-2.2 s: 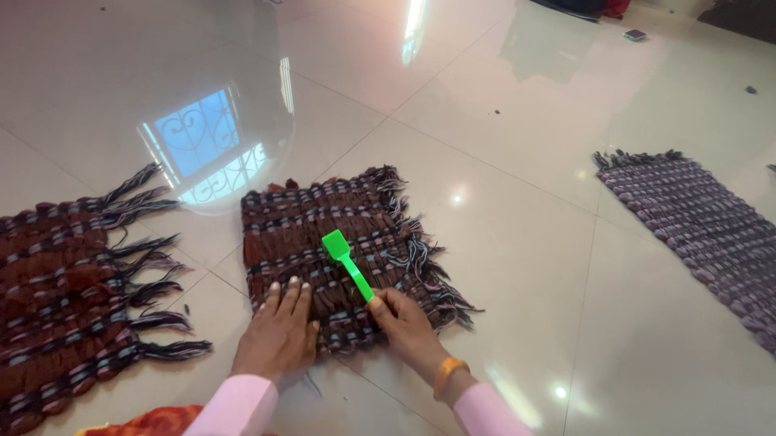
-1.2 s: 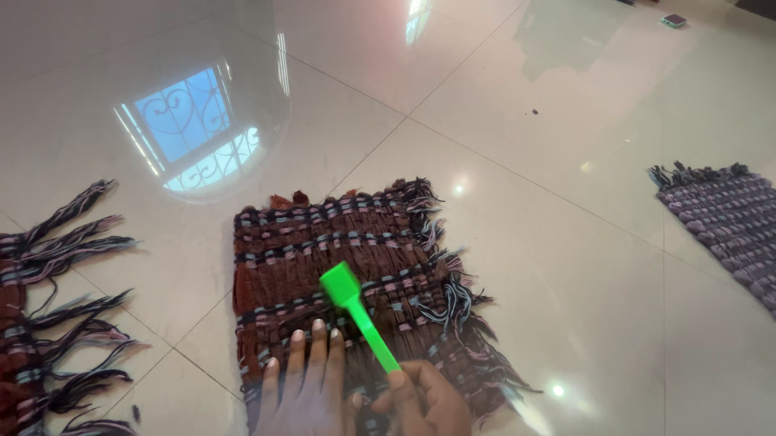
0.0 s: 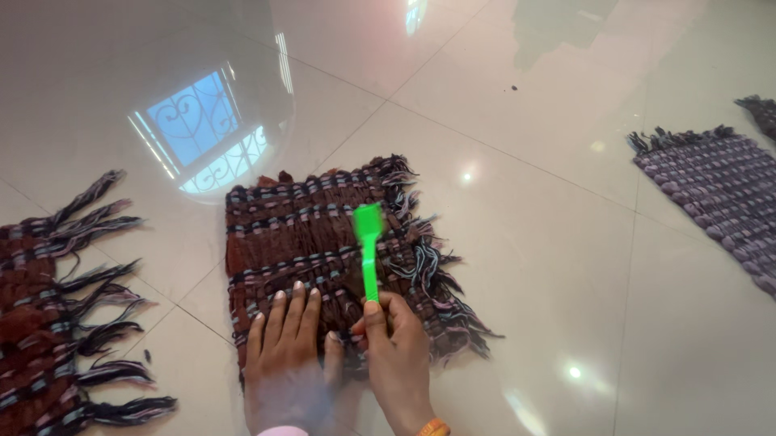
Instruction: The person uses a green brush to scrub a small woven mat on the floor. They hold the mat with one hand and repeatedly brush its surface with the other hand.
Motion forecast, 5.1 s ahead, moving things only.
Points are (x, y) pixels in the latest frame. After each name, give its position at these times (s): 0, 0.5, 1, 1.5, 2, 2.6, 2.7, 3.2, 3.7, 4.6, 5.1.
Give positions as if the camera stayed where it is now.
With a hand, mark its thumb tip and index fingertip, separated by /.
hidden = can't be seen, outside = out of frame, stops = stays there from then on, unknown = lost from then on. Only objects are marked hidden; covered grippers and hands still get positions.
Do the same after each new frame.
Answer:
green plastic scrub brush: (369, 252) (349, 244) (331, 256) (325, 272) (363, 259) (378, 258) (375, 244) (344, 265) (362, 260) (360, 250) (392, 225)
right hand: (369, 302)/(362, 309) (357, 307)/(352, 313) (347, 317)/(344, 325) (348, 321)/(346, 329) (373, 308)/(367, 311) (393, 296)/(379, 314) (377, 296)/(367, 309) (361, 309)/(358, 319) (376, 302)/(369, 319) (375, 291)/(370, 308) (383, 280)/(380, 288)

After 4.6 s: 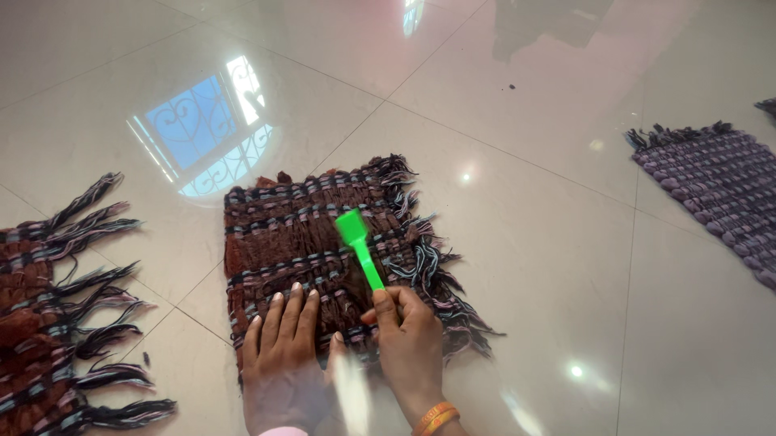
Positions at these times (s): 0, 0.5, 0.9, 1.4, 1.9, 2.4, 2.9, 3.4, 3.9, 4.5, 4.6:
green plastic scrub brush: (361, 251) (393, 225) (408, 230) (379, 245) (387, 254) (408, 228) (385, 231) (357, 259) (364, 257) (403, 245) (412, 227)
right hand: (377, 292)/(372, 310) (384, 280)/(381, 289) (393, 280)/(388, 291) (388, 292)/(386, 308) (401, 293)/(390, 309) (398, 276)/(393, 284) (386, 288)/(384, 297) (370, 302)/(367, 312) (382, 300)/(380, 312) (415, 280)/(404, 295) (416, 277)/(407, 285)

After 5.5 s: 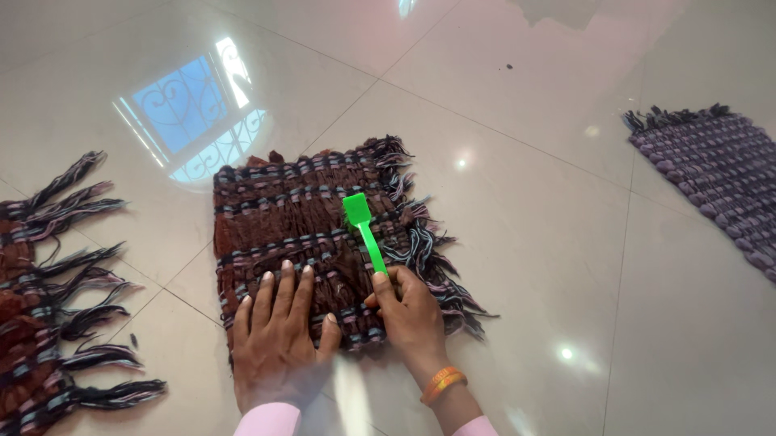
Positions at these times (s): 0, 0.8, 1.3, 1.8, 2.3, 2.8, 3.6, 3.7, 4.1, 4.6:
green plastic scrub brush: (366, 234) (364, 206) (368, 230) (371, 235) (389, 220) (387, 210) (381, 201) (360, 206) (379, 206) (367, 235)
right hand: (375, 272)/(374, 285) (378, 258)/(365, 267) (376, 272)/(371, 278) (387, 273)/(383, 286) (393, 258)/(389, 267) (381, 262)/(385, 267) (378, 260)/(372, 259) (370, 267)/(368, 266) (383, 262)/(386, 262) (373, 276)/(376, 281)

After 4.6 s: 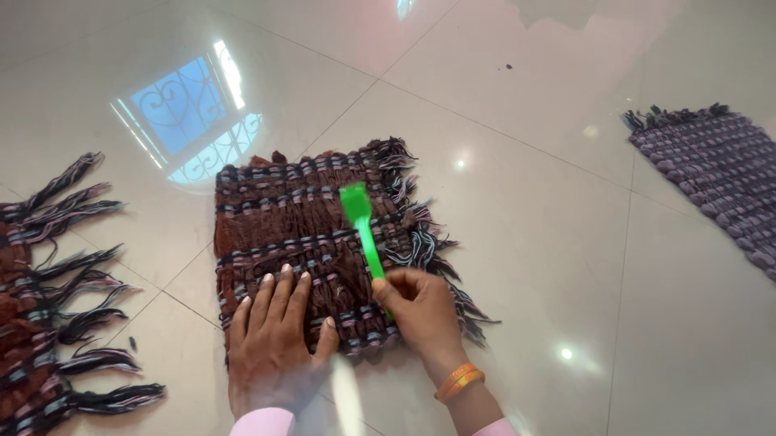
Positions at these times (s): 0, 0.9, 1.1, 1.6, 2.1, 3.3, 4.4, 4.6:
green plastic scrub brush: (366, 237) (384, 241) (442, 215) (416, 208) (389, 245) (289, 262) (320, 252) (323, 252)
left hand: (326, 324)/(301, 269) (325, 322)/(300, 269) (326, 322)/(301, 268) (327, 322)/(301, 269) (328, 319)/(301, 267) (298, 326)/(275, 290) stops
right hand: (373, 280)/(376, 285) (387, 274)/(387, 282) (422, 255)/(421, 263) (400, 258)/(403, 265) (394, 277)/(396, 284) (324, 303)/(322, 307) (348, 288)/(353, 297) (353, 288)/(354, 294)

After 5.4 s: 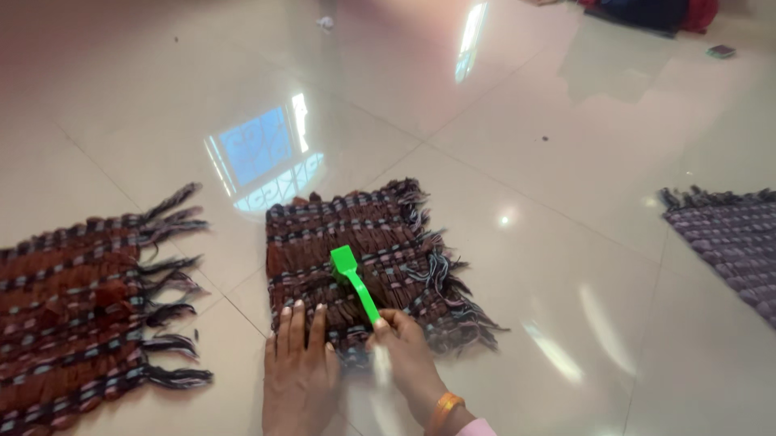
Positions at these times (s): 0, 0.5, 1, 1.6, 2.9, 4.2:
green plastic scrub brush: (356, 282) (349, 288) (344, 289) (330, 292) (332, 293) (342, 284)
left hand: (328, 352)/(314, 311) (338, 363)/(320, 317) (343, 344)/(320, 306) (338, 340)/(326, 308) (333, 338)/(324, 297) (337, 335)/(322, 299)
right hand: (379, 322)/(373, 323) (371, 331)/(368, 330) (360, 334)/(354, 333) (351, 338)/(342, 336) (361, 336)/(353, 341) (351, 331)/(347, 338)

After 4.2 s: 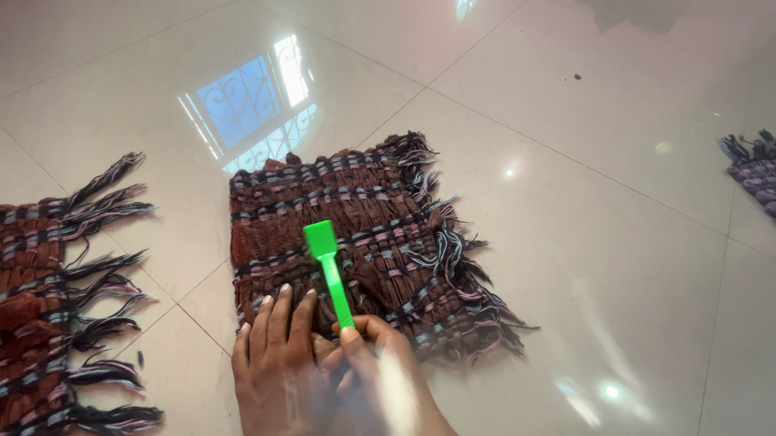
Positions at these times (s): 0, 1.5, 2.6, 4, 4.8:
green plastic scrub brush: (331, 272) (350, 261) (331, 274) (343, 273) (347, 269)
left hand: (326, 336)/(306, 292) (322, 339)/(301, 293) (324, 333)/(300, 287) (328, 327)/(308, 284) (339, 325)/(307, 289)
right hand: (343, 332)/(338, 337) (379, 304)/(365, 311) (353, 321)/(343, 328) stops

